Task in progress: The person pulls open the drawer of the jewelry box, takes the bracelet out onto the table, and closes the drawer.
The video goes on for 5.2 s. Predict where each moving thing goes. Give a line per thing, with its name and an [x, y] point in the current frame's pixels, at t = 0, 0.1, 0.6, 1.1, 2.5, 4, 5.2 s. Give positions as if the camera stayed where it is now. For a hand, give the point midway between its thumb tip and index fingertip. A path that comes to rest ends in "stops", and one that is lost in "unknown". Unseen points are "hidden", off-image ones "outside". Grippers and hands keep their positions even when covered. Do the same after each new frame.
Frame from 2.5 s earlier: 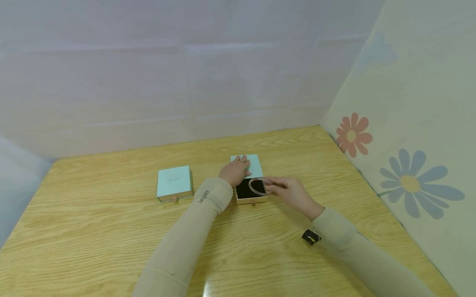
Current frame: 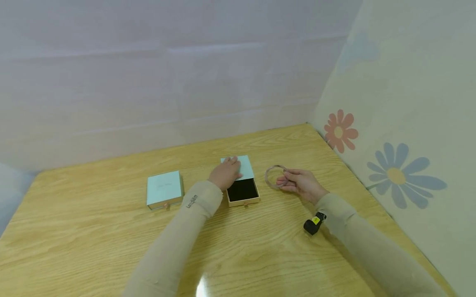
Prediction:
right hand: [290, 172] [290, 172] [291, 173] [290, 174] [285, 177] [286, 186] [274, 197]

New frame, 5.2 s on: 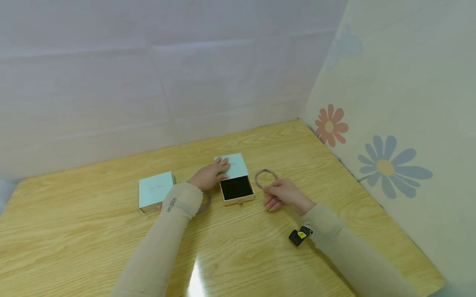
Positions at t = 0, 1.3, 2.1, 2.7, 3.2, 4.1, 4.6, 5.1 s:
right hand: [269, 194] [248, 206] [243, 208] stops

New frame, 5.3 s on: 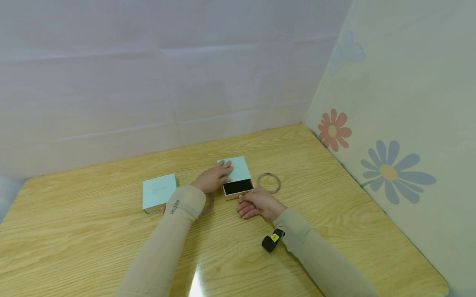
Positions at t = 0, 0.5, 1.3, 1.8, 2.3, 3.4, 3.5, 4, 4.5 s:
right hand: [243, 201] [242, 200] [242, 198] [242, 197] [241, 196] [240, 192] stops

